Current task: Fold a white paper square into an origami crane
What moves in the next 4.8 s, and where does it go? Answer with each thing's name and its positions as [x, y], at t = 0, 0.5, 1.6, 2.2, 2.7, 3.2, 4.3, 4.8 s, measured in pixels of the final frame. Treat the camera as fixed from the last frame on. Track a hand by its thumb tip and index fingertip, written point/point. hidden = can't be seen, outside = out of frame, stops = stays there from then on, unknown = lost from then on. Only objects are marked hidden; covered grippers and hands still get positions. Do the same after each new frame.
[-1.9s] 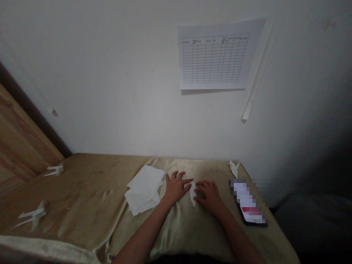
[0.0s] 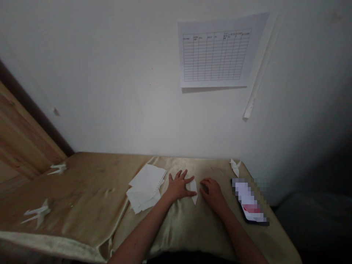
left hand: [197, 197]/[194, 178] [196, 207]/[194, 177] [196, 206]/[193, 181] unknown
right hand: [202, 189]/[200, 184] [202, 190]/[200, 184] [199, 191]/[193, 188] [199, 192]/[193, 189] [199, 191]/[192, 189] [198, 192]/[193, 190] [200, 188]/[196, 189] [199, 188]/[196, 190]

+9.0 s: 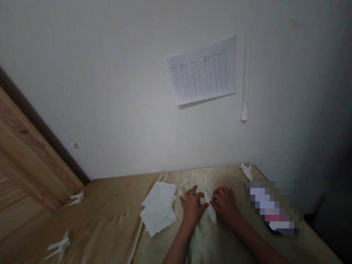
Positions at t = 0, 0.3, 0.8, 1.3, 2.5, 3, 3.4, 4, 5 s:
partly folded white paper crane: [210, 206] [210, 205] [211, 206] [210, 205] [209, 201] [207, 200] [208, 194] [208, 196] [208, 204]
left hand: [206, 205]/[204, 197] [207, 204]/[205, 200] [207, 203]/[205, 193] [208, 204]/[207, 197] [207, 199]/[204, 195] [204, 201]/[206, 197] [204, 195]/[204, 193] [205, 198]/[206, 194] [206, 204]/[207, 197]

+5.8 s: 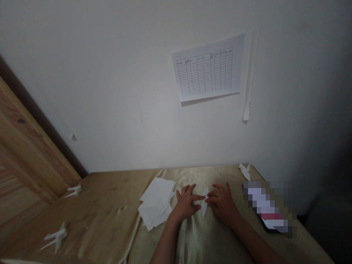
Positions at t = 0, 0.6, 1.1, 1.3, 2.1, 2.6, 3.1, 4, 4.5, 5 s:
partly folded white paper crane: [205, 201] [206, 195] [206, 194] [206, 194] [205, 193] [206, 192] [206, 193] [207, 196] [206, 195] [206, 193]
left hand: [200, 210]/[204, 199] [204, 203]/[204, 201] [202, 198]/[204, 199] [202, 199]/[203, 198] [203, 199]/[203, 199] [203, 199]/[203, 198] [203, 200]/[205, 196] [204, 200]/[206, 192] [205, 200]/[205, 188] [204, 201]/[205, 198]
right hand: [210, 202]/[205, 203] [211, 201]/[208, 201] [210, 197]/[208, 199] [209, 197]/[208, 199] [209, 197]/[208, 200] [211, 198]/[209, 194] [209, 197]/[207, 199] [210, 198]/[207, 192] [211, 198]/[206, 189] [209, 197]/[208, 198]

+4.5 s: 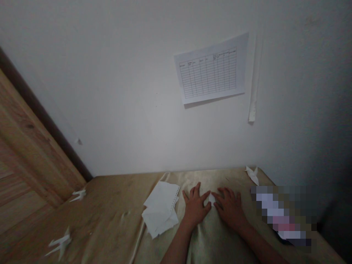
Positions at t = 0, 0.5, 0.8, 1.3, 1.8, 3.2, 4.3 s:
partly folded white paper crane: [212, 199] [212, 197] [212, 199] [212, 197] [216, 192] [215, 194] [214, 195]
left hand: [211, 206]/[211, 192] [210, 206]/[211, 203] [211, 206]/[212, 195] [211, 206]/[210, 194] [208, 203]/[209, 197] [215, 204]/[214, 197] [210, 202]/[213, 199]
right hand: [217, 203]/[212, 193] [216, 203]/[215, 203] [216, 203]/[213, 196] [216, 203]/[214, 197] [220, 195]/[218, 196] [217, 198]/[215, 198] [219, 196]/[217, 196]

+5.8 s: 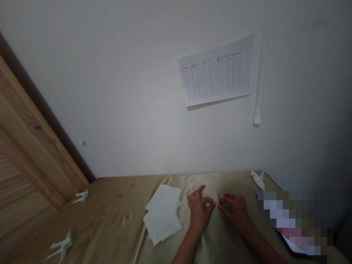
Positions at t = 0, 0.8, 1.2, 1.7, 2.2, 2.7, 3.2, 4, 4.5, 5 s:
left hand: [213, 206]/[214, 205] [217, 211]/[215, 204] [215, 209]/[215, 204] [215, 208]/[216, 206] [215, 210]/[215, 208] [216, 211]/[219, 207] [216, 212]/[218, 204] [217, 212]/[216, 195] [216, 213]/[218, 208] [217, 214]/[216, 199]

